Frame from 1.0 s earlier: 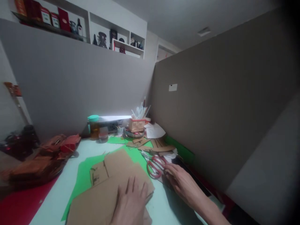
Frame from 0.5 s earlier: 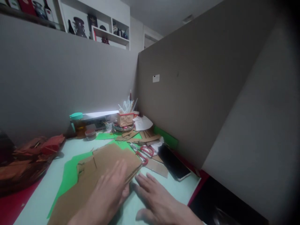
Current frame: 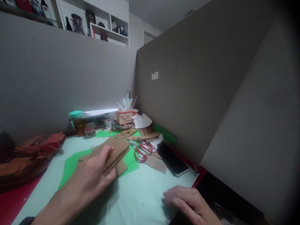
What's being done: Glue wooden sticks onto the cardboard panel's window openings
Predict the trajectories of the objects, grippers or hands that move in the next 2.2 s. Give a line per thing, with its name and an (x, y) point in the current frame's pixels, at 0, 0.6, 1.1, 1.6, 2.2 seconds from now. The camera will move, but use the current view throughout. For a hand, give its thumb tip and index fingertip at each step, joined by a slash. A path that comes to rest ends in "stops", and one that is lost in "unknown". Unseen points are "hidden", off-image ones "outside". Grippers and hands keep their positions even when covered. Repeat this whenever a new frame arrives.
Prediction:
large brown cardboard sheets: (103, 159) (103, 154) (103, 156) (107, 156) (100, 197)
left hand: (112, 165)/(114, 155) (108, 162)/(109, 152) (109, 162)/(108, 153) (117, 164)/(114, 156) (125, 214)/(133, 185)
right hand: (174, 201)/(166, 208) (178, 212)/outside outside unknown

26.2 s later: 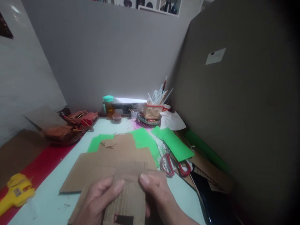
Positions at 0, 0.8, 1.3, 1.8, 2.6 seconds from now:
cardboard panel with window openings: (127, 199) (125, 186) (126, 190) (128, 192) (123, 194)
left hand: (127, 178)/(135, 185) (116, 172)/(115, 164) (120, 172)/(119, 157) (125, 176)/(123, 166) (114, 167)/(121, 166)
right hand: (141, 172)/(141, 209) (138, 192)/(128, 187) (147, 188)/(135, 176) (129, 186)/(122, 180) (139, 202)/(127, 189)

